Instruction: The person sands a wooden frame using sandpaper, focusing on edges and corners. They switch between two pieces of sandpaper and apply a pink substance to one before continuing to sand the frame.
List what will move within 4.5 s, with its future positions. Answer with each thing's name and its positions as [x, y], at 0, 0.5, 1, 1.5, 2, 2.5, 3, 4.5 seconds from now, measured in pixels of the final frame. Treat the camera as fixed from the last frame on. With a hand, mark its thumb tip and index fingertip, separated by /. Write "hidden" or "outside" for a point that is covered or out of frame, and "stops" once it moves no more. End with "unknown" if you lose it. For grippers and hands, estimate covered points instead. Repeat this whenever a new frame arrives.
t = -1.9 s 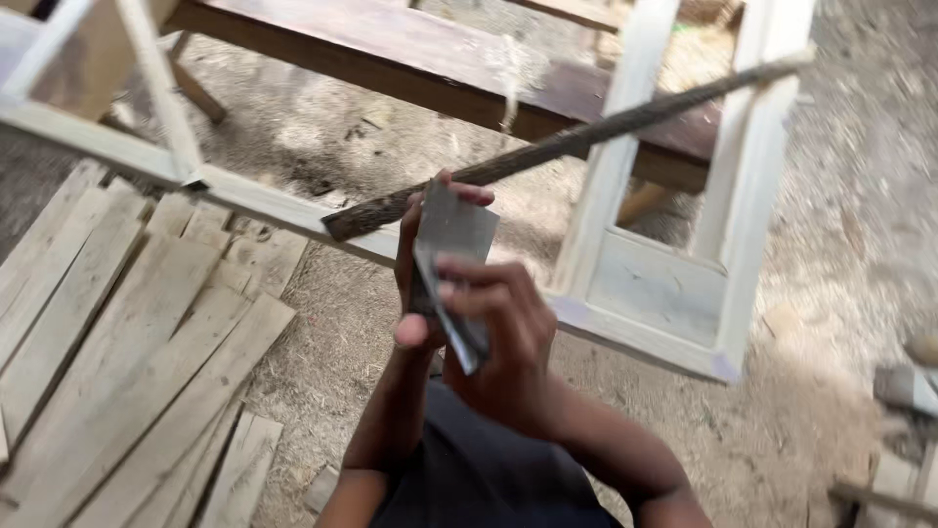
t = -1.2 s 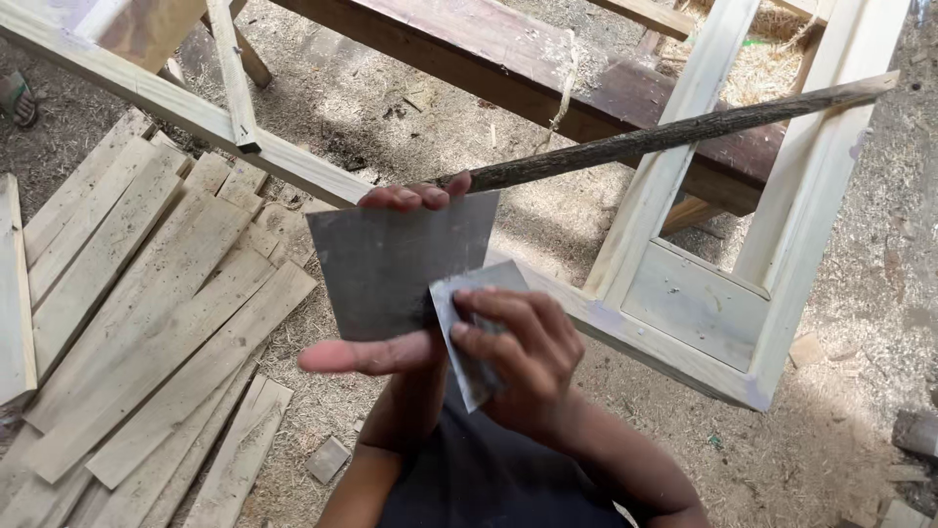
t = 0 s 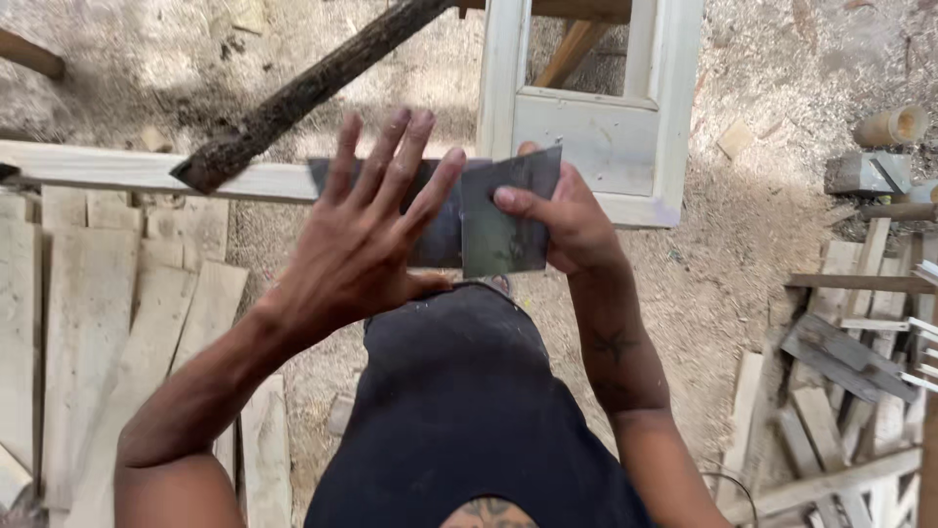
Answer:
larger metal scraper plate: [410, 213] [440, 178] [408, 145] [379, 209] [323, 174] [355, 306] [310, 327] [365, 296]
smaller metal scraper plate: [507, 213] [511, 276] [445, 259] [456, 212] [421, 223] [423, 310] [443, 342] [480, 408]
left hand: [457, 297]/[445, 165] [387, 265]/[454, 103] [399, 187]/[433, 69] [374, 171]/[380, 77] [315, 270]/[322, 57] [366, 262]/[384, 157] [322, 462]/[293, 194] [400, 396]/[345, 166]
right hand: [506, 198]/[513, 183] [496, 265]/[516, 246] [414, 236]/[460, 192] [401, 211]/[458, 172] [407, 241]/[393, 218] [377, 291]/[377, 278] [379, 320]/[381, 306] [423, 368]/[434, 342]

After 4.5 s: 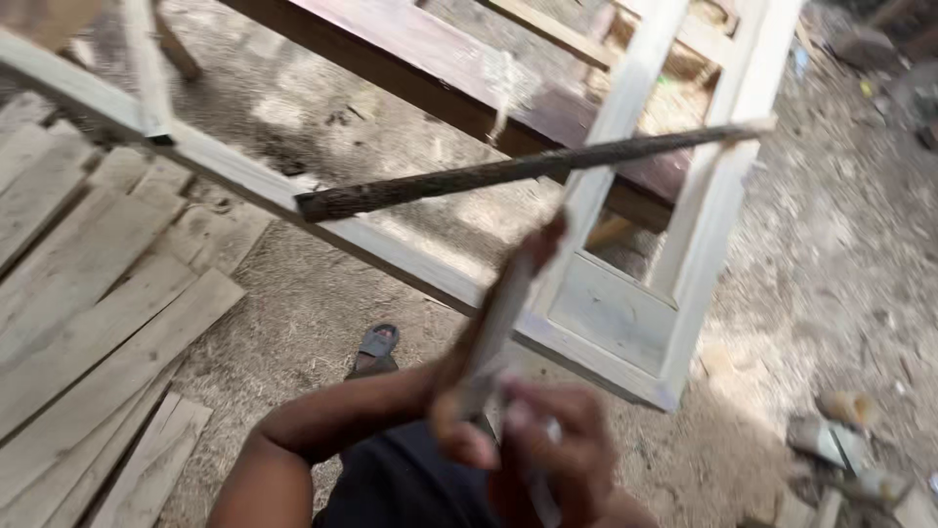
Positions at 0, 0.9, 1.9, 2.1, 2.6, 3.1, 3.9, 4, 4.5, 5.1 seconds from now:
larger metal scraper plate: [495, 330] [103, 456] outside outside outside outside outside outside outside outside
smaller metal scraper plate: [531, 462] [160, 329] outside outside outside outside outside outside outside outside
left hand: [493, 419]/[518, 236] [112, 468]/[125, 451] outside outside outside outside outside outside outside outside
right hand: [488, 410]/[514, 390] [134, 321]/[141, 296] outside outside outside outside outside outside outside outside

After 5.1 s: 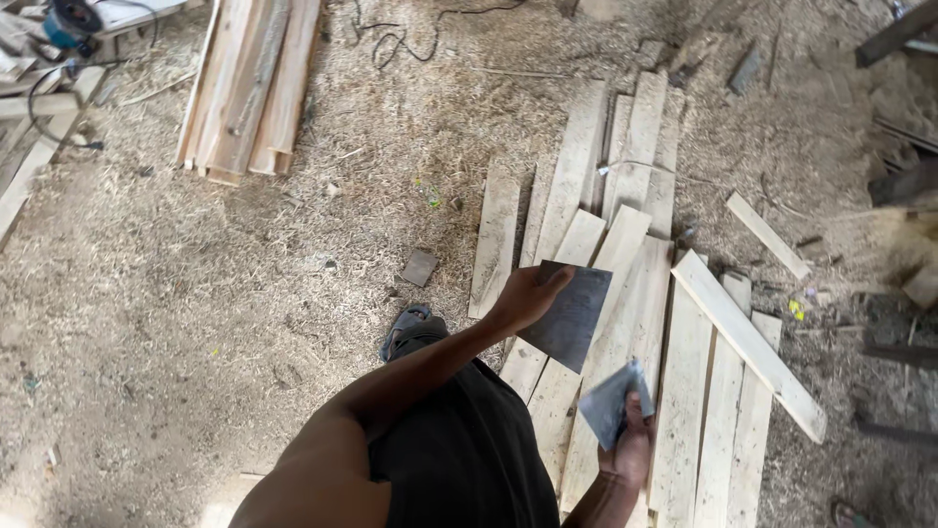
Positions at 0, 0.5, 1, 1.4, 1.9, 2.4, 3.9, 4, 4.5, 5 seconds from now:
larger metal scraper plate: [566, 314] [572, 301] [622, 346] [704, 418] [932, 359] outside outside outside outside outside
smaller metal scraper plate: [616, 403] [668, 407] [620, 387] [704, 451] [861, 457] [917, 525] outside outside outside outside
left hand: [570, 276]/[567, 286] [583, 283]/[585, 283] [638, 345]/[620, 343] [726, 253]/[697, 260] outside outside outside outside outside outside
right hand: [643, 396]/[634, 384] [671, 421]/[669, 424] [644, 392]/[633, 380] [719, 462]/[707, 457] [886, 462]/[858, 468] outside outside outside outside outside

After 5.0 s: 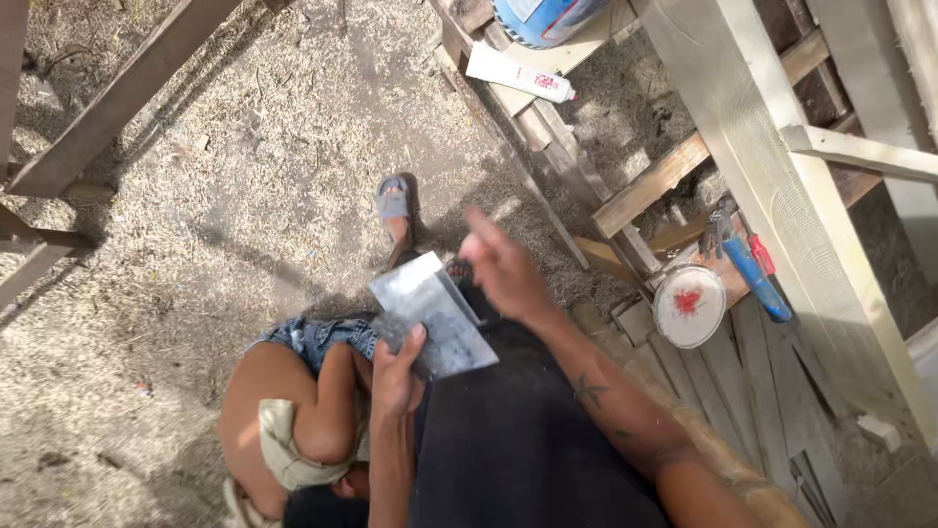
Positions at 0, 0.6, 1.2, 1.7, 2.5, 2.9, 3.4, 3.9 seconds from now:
larger metal scraper plate: [443, 334] outside outside outside outside outside outside outside
smaller metal scraper plate: [415, 286] outside outside outside outside outside hidden hidden
flat wooden stirring stick: hidden outside outside [677, 79] [749, 128] [814, 83] outside outside
left hand: [416, 324]/[414, 299] outside outside outside outside outside outside outside
right hand: [478, 236]/[481, 208] outside outside [762, 123]/[717, 122] [874, 232]/[836, 194] outside/[934, 168] outside outside

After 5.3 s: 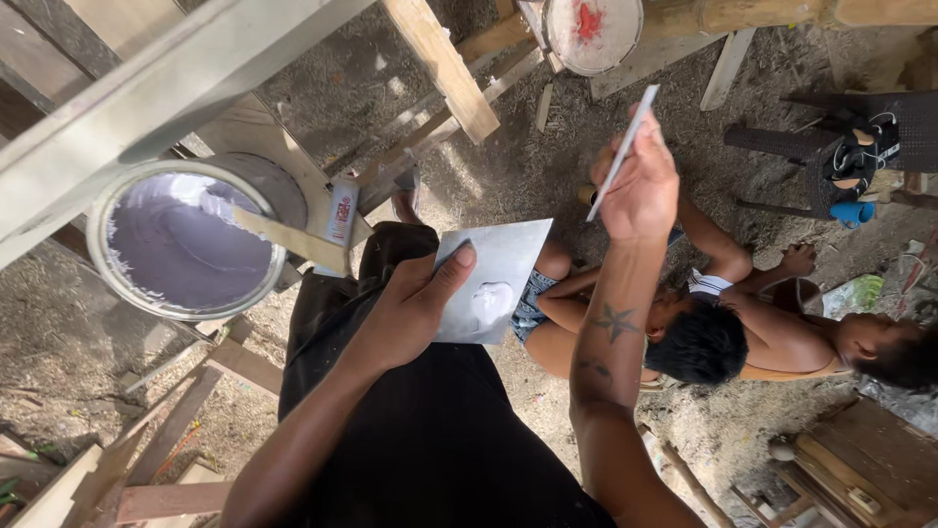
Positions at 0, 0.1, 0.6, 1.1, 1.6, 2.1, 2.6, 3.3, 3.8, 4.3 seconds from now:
larger metal scraper plate: [484, 282] [482, 269] [445, 222] [444, 215] [443, 213] [436, 205] [453, 205] [486, 287] [604, 297] [685, 247]
smaller metal scraper plate: [623, 153] [666, 128] [622, 32] [613, 27] [610, 31] [611, 52] [562, 202] [513, 343] [648, 333] [733, 267]
left hand: [463, 252]/[481, 286] [461, 240]/[477, 279] [416, 194]/[441, 216] [414, 188]/[439, 219] [412, 186]/[436, 215] [404, 180]/[433, 194] [429, 186]/[445, 189] [483, 275]/[485, 274] [607, 282]/[598, 286] [698, 224]/[677, 232]
right hand: [652, 125]/[632, 119] [682, 104]/[672, 95] [638, 34]/[640, 6] [629, 25]/[629, 2] [622, 29]/[624, 8] [624, 33]/[621, 11] [580, 196]/[584, 170] [554, 368]/[533, 351] [653, 341]/[644, 333] [734, 271]/[734, 265]

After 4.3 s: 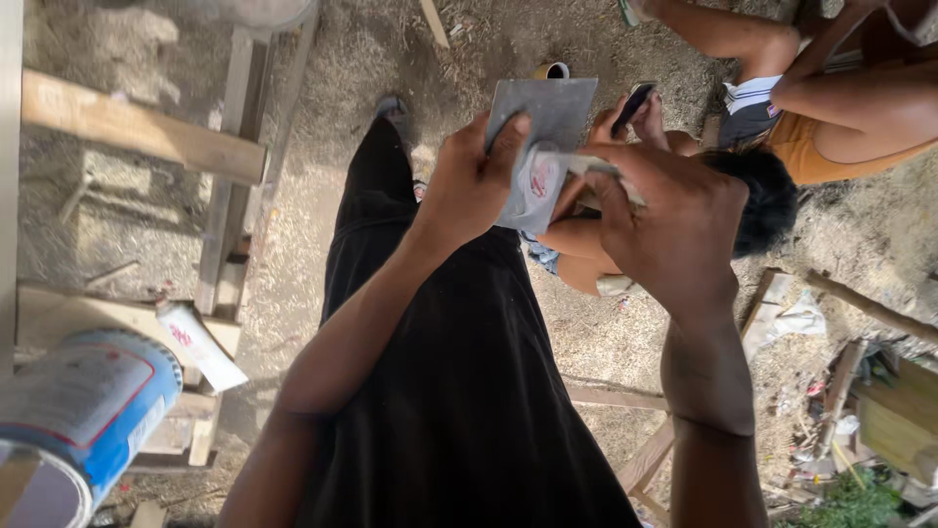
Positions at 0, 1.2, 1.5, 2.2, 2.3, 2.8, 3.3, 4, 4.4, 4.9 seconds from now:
larger metal scraper plate: [536, 151] outside outside hidden hidden hidden hidden hidden hidden hidden
smaller metal scraper plate: [582, 164] outside outside hidden hidden hidden hidden hidden hidden hidden
left hand: [525, 117]/[523, 132] outside outside unknown
right hand: [588, 167]/[580, 161] outside outside unknown

